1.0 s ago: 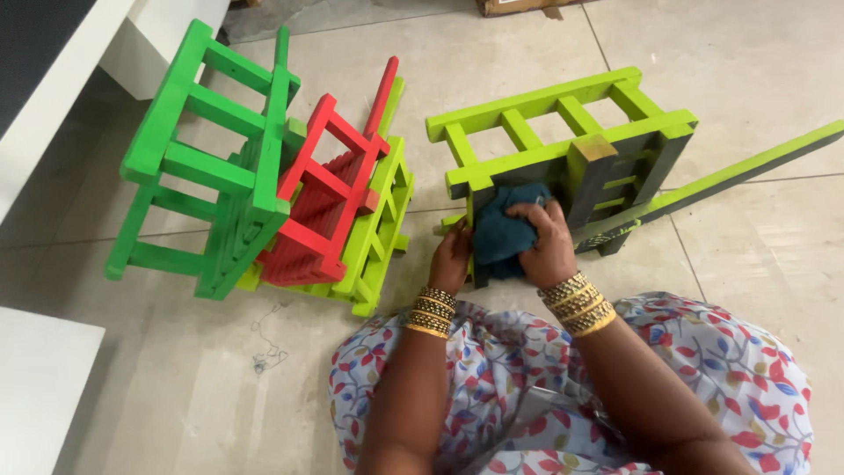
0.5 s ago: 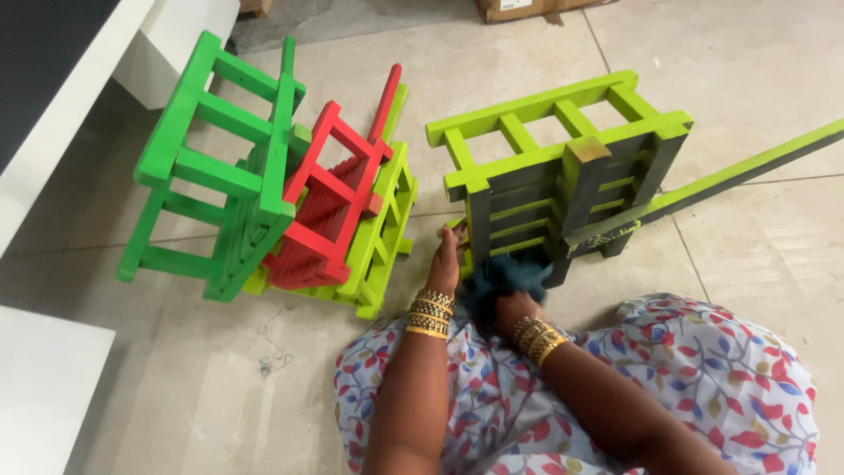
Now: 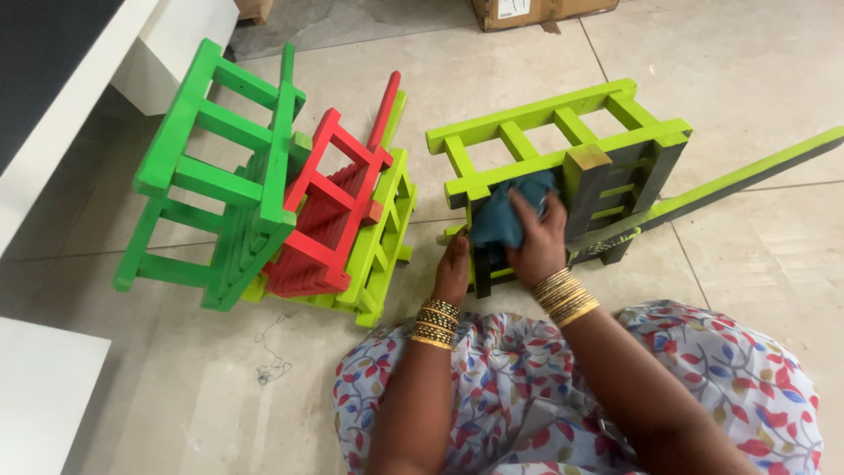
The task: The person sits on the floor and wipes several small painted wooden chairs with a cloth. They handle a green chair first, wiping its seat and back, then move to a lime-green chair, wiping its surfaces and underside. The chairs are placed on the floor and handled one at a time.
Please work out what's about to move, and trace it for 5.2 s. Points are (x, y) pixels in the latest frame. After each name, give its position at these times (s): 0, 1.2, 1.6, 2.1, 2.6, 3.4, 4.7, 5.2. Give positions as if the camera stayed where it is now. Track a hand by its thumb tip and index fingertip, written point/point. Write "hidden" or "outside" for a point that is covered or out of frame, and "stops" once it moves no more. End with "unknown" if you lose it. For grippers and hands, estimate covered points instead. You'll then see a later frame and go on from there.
dark teal cloth: (508, 214) (511, 287) (475, 220) (491, 262) (501, 271) (589, 273) (709, 232) (594, 123)
left hand: (465, 233)/(470, 223) (463, 229)/(470, 220) (456, 232)/(468, 225) (449, 226)/(466, 225) (456, 231)/(466, 223) (483, 247)/(469, 223) (491, 250)/(467, 227) (499, 249)/(478, 237)
right hand: (510, 233)/(512, 190) (522, 292)/(507, 274) (473, 241)/(473, 211) (502, 272)/(498, 254) (501, 284)/(500, 265) (581, 275)/(583, 251) (715, 243)/(725, 218) (610, 143)/(608, 111)

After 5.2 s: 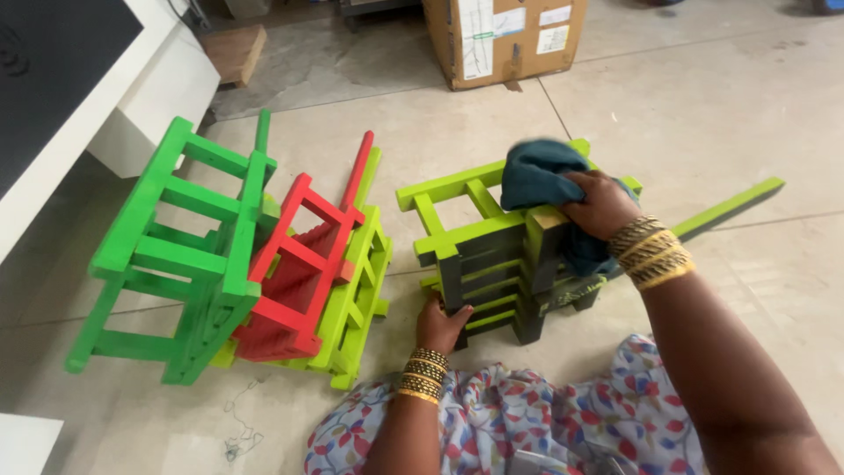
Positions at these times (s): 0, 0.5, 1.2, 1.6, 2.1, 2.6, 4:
dark teal cloth: (549, 185) (541, 152) (573, 134) (604, 163) (545, 185) (550, 193) (552, 190)
right hand: (565, 204)/(560, 173) (555, 154)/(540, 138) (581, 149)/(571, 137) (620, 174)/(622, 172) (546, 185)/(541, 171) (540, 190)/(538, 188) (547, 178)/(536, 175)

